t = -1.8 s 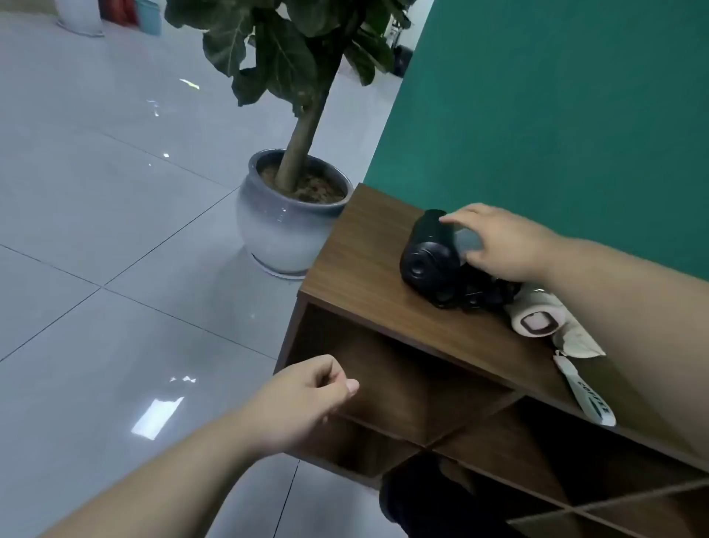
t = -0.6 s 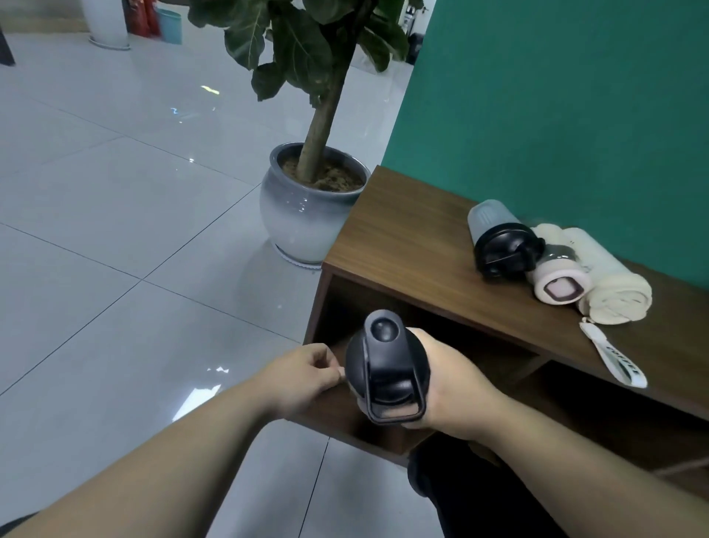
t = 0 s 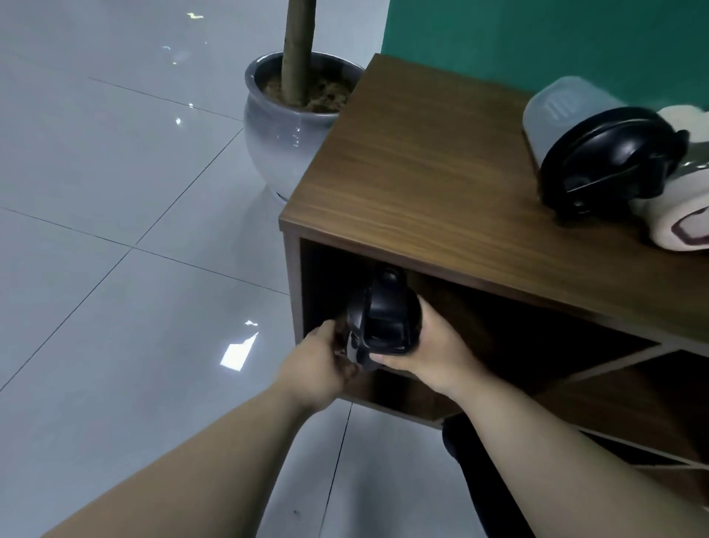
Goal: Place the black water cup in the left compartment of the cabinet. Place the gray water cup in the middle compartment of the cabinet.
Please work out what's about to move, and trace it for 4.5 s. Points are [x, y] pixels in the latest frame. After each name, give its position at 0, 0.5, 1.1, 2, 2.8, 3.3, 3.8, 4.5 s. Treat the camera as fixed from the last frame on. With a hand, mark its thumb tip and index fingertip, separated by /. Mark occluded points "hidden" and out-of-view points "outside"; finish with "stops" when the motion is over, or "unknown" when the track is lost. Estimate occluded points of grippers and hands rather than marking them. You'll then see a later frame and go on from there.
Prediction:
translucent gray shaker with black lid: [598, 148] [598, 148] [598, 148] [598, 148] [598, 148] [598, 148] [584, 123] [590, 494]
left hand: [354, 365]/[349, 338] [357, 358]/[339, 332] [353, 353]/[341, 325] [352, 352]/[340, 310] [401, 378]/[396, 361] [460, 406]/[457, 395] [439, 364]/[444, 361] [443, 499]/[459, 371]
right hand: [367, 363]/[379, 302] [372, 358]/[379, 304] [369, 355]/[379, 312] [354, 356]/[377, 310] [497, 387]/[501, 339] [631, 128]/[629, 192] [591, 86]/[616, 157] [560, 496]/[599, 381]

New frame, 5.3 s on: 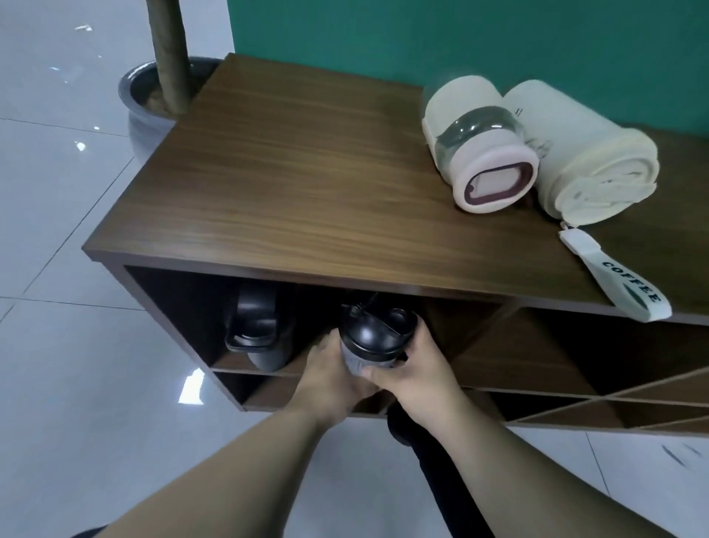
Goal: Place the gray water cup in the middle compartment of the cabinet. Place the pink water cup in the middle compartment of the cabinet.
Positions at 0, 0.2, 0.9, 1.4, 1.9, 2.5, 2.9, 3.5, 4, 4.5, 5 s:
glass cup with pink lid: [479, 142] [479, 142] [479, 142] [479, 142] [479, 142] [479, 142] [479, 142] [453, 127] [522, 306] [568, 409] [511, 348]
left hand: [387, 380]/[369, 335] [379, 374]/[360, 331] [355, 375]/[337, 326] [352, 366]/[329, 307] [354, 368]/[332, 301] [352, 402]/[344, 333] [391, 375]/[400, 354] [400, 344]/[410, 329] [429, 401]/[435, 360] [533, 478]/[535, 411] [501, 389]/[491, 343]
right hand: [350, 375]/[383, 313] [347, 369]/[378, 308] [352, 371]/[371, 328] [339, 366]/[386, 335] [334, 365]/[387, 341] [388, 413]/[407, 349] [498, 273]/[516, 244] [451, 121]/[487, 172] [682, 277]/[680, 257] [576, 410]/[624, 336] [521, 364]/[543, 325]

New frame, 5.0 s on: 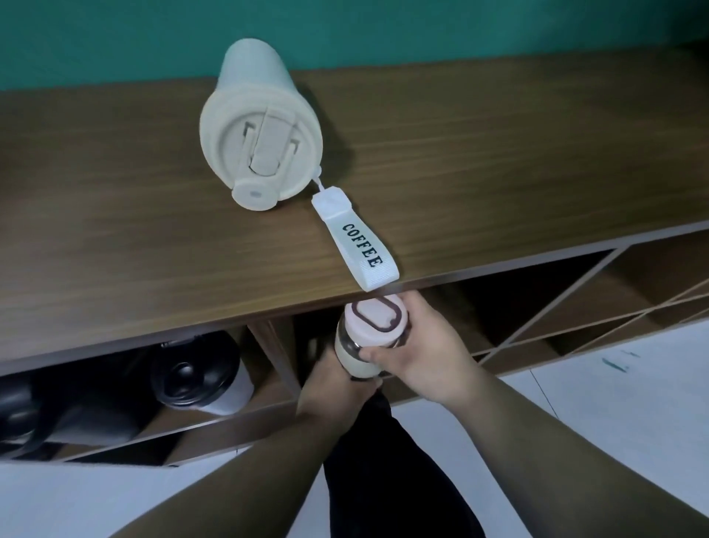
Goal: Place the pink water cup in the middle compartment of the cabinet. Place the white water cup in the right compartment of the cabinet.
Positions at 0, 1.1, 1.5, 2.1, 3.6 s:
white coffee tumbler with strap: [260, 122] [260, 122] [260, 122] [260, 122] [706, 358]
left hand: [382, 377]/[366, 331] [365, 368]/[353, 321] [368, 366]/[358, 323] [349, 416]/[364, 424] [563, 438]/[529, 282]
right hand: [365, 356]/[378, 307] [345, 353]/[386, 290] [340, 356]/[388, 288] [393, 351]/[385, 313] unknown

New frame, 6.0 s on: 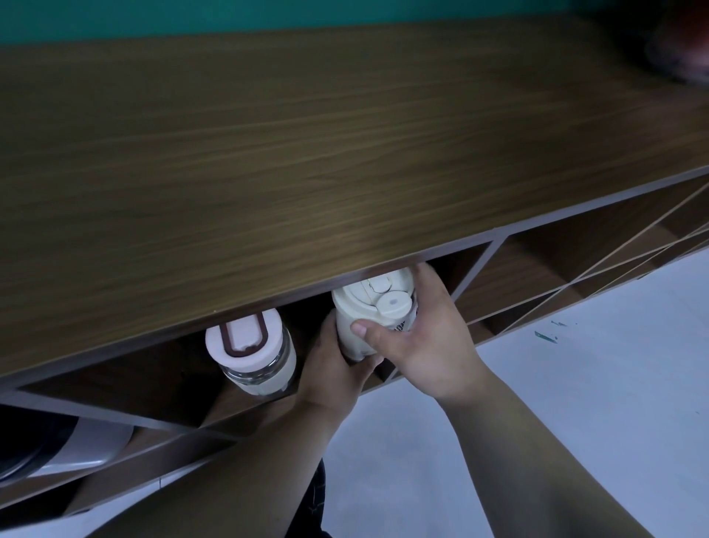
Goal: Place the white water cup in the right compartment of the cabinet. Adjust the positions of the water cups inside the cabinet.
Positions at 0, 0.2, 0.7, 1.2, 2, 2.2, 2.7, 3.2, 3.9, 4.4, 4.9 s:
translucent gray shaker with black lid: [55, 444] [55, 444] [55, 444] [55, 444] [55, 444] [55, 444] [55, 444] [55, 444] [27, 432] [27, 432] outside
left hand: [381, 351]/[353, 309] [383, 352]/[351, 313] [379, 351]/[351, 307] [382, 370]/[343, 317] [272, 384]/[239, 333] [266, 385]/[239, 333] [271, 391]/[231, 345] outside/[104, 532] [6, 490]/outside [14, 478]/[12, 416] [21, 500]/[4, 448]
right hand: [355, 327]/[382, 260] [361, 326]/[384, 260] [352, 329]/[386, 260] [360, 353]/[409, 253] [219, 360]/[235, 318] [225, 363]/[242, 321] [217, 380]/[248, 301] outside outside/[31, 367] outside/[44, 366] outside

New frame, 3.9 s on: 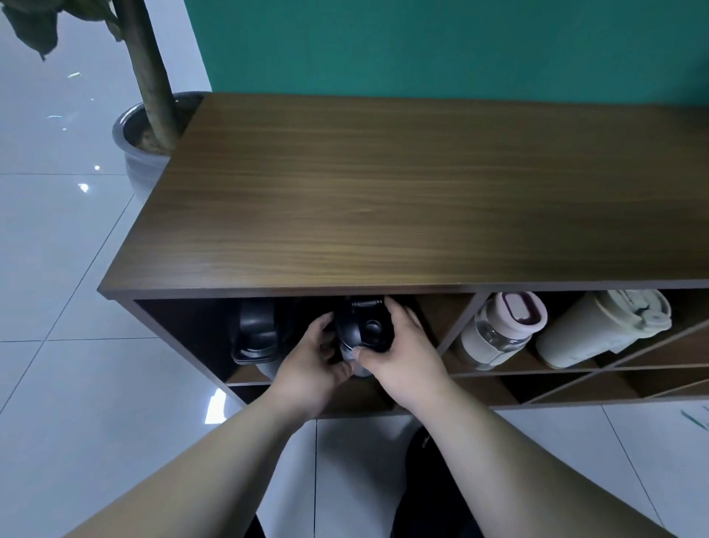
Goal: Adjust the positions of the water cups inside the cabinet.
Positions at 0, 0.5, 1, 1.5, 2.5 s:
left hand: [362, 364]/[337, 316] [351, 361]/[347, 324] [356, 376]/[350, 340] [276, 378]/[249, 369] [254, 366]/[252, 326]
right hand: [355, 349]/[380, 295] [352, 349]/[385, 296] [359, 351]/[383, 298] [258, 353]/[296, 293] [255, 338]/[281, 295]

